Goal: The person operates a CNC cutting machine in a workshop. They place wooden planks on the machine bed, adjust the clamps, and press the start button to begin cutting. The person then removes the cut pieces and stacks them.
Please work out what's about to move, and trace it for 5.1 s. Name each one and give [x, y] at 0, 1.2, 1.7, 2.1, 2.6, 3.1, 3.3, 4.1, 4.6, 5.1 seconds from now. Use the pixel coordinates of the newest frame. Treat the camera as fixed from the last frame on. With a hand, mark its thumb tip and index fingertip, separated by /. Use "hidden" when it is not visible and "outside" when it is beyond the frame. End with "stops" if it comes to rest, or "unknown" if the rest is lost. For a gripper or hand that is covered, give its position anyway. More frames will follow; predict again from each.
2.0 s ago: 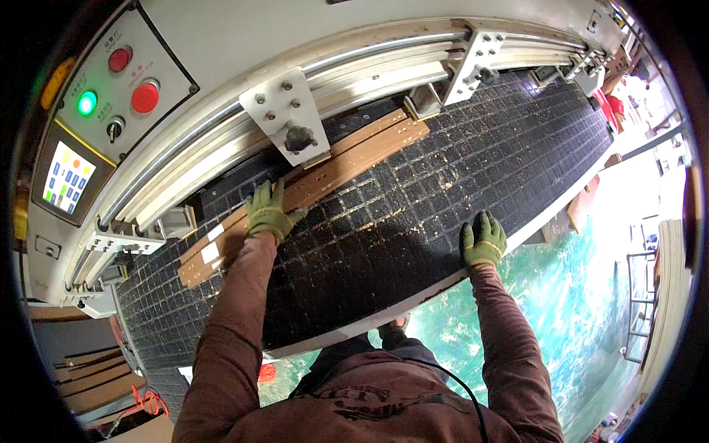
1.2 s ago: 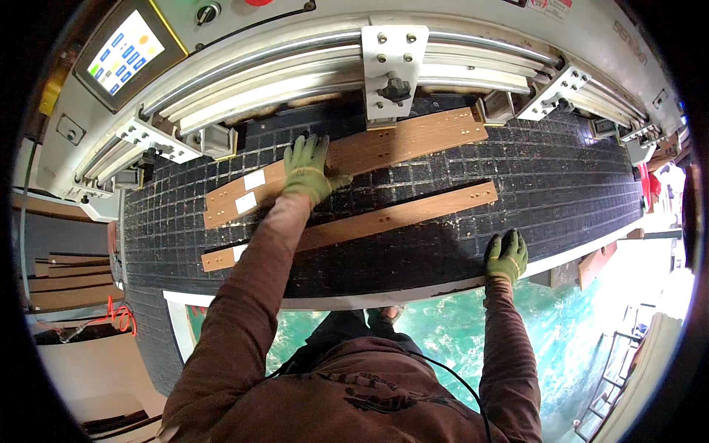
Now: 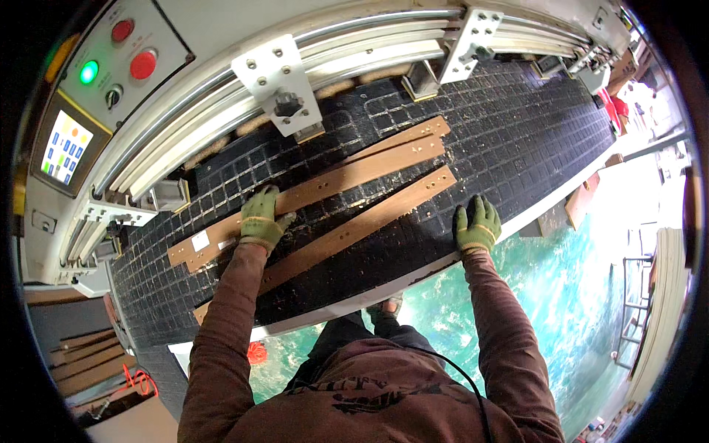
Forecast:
long brown wooden plank with white label: [335, 241] [335, 241] [335, 241] [335, 241] [335, 241] [335, 241] [335, 241] [335, 241] [317, 218] [302, 166]
long brown wooden plank with white label: [310, 192] [271, 151] [278, 134] [280, 127] stops
long brown wooden plank with white label: [308, 183] [308, 183] [308, 183] [299, 197] [288, 152] [291, 142] [292, 144] [288, 138] stops
left hand: [291, 215]/[277, 189] [277, 146]/[268, 131] [277, 143]/[265, 136] [298, 219]/[287, 189] [271, 176]/[265, 154] [277, 163]/[265, 145] [280, 164]/[272, 142] [305, 248]/[287, 206] [305, 246]/[293, 215] [296, 184]/[289, 156]

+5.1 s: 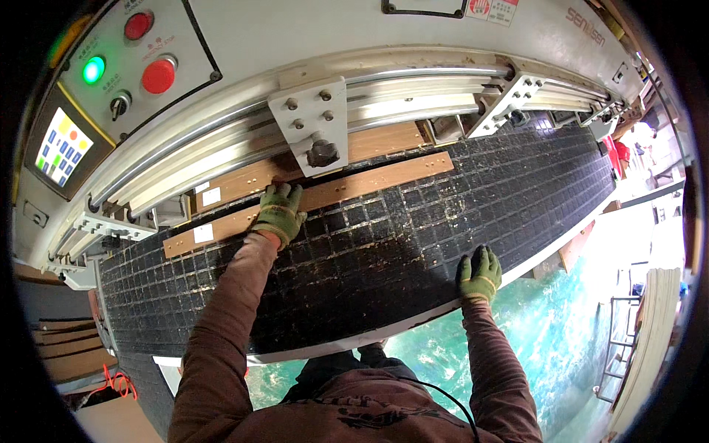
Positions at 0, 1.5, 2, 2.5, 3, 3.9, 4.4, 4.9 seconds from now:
long brown wooden plank with white label: [310, 198] [296, 174] [296, 172] [295, 173] [306, 173] [300, 169] stops
left hand: [301, 215]/[297, 185] [282, 173]/[286, 154] [291, 175]/[285, 166] [292, 177]/[284, 163] [295, 189]/[285, 171] [285, 187]/[274, 169] [275, 187]/[274, 165] [272, 189]/[272, 167]
right hand: [467, 260]/[485, 248] [477, 256]/[491, 246] [478, 258]/[492, 248] [478, 258]/[492, 248] [471, 262]/[487, 249] [469, 264]/[487, 251] [471, 256]/[489, 242] [438, 46]/outside

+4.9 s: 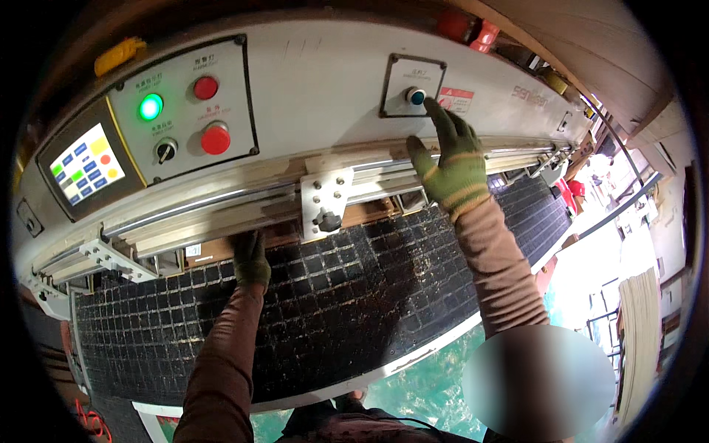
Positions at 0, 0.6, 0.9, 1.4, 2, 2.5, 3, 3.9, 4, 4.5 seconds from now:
left hand: [259, 252]/[260, 232] [256, 251]/[257, 231] [262, 250]/[262, 230] [260, 325]/[246, 307] [249, 350]/[225, 339] stops
right hand: [414, 140]/[431, 100] [418, 168]/[437, 132] [431, 304]/[446, 287] [423, 305]/[436, 290] [427, 301]/[440, 287] stops

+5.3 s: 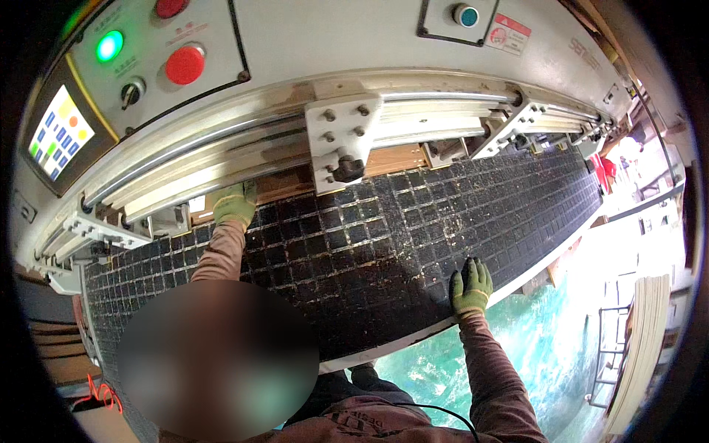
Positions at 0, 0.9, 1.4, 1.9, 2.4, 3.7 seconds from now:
left hand: [251, 190]/[237, 184] [252, 195]/[242, 200] [252, 195]/[240, 191] [254, 193]/[242, 192] [254, 189]/[241, 182] [261, 289]/[239, 276]

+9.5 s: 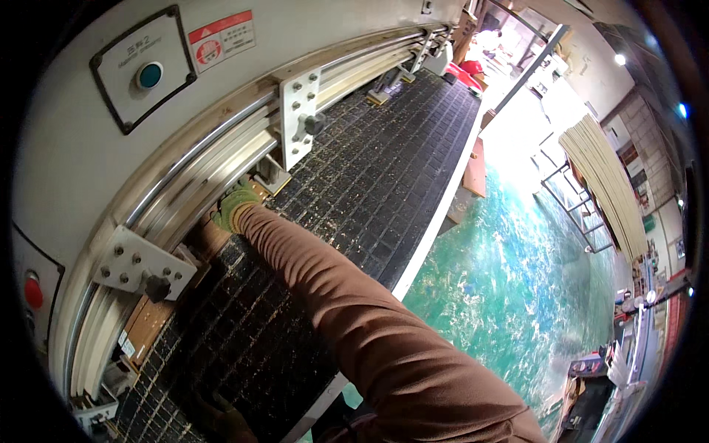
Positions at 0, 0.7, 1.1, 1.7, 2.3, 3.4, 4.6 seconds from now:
long brown wooden plank with white label: [181, 277] [180, 285] [183, 294] [251, 335] [265, 344] stops
long brown wooden plank with white label: hidden hidden hidden [237, 319] [238, 328] [240, 383] [221, 316]
left hand: [212, 393]/[193, 392] [155, 305]/[145, 303] [166, 306]/[150, 300] [230, 361]/[210, 349] [224, 365]/[208, 351] [224, 421]/[212, 397] [225, 348]/[195, 316]
right hand: [215, 213]/[223, 199] [217, 208]/[226, 193] [225, 216]/[236, 197] [284, 271]/[285, 250] [278, 281]/[265, 253] [262, 337]/[255, 335] [358, 289]/[362, 276]

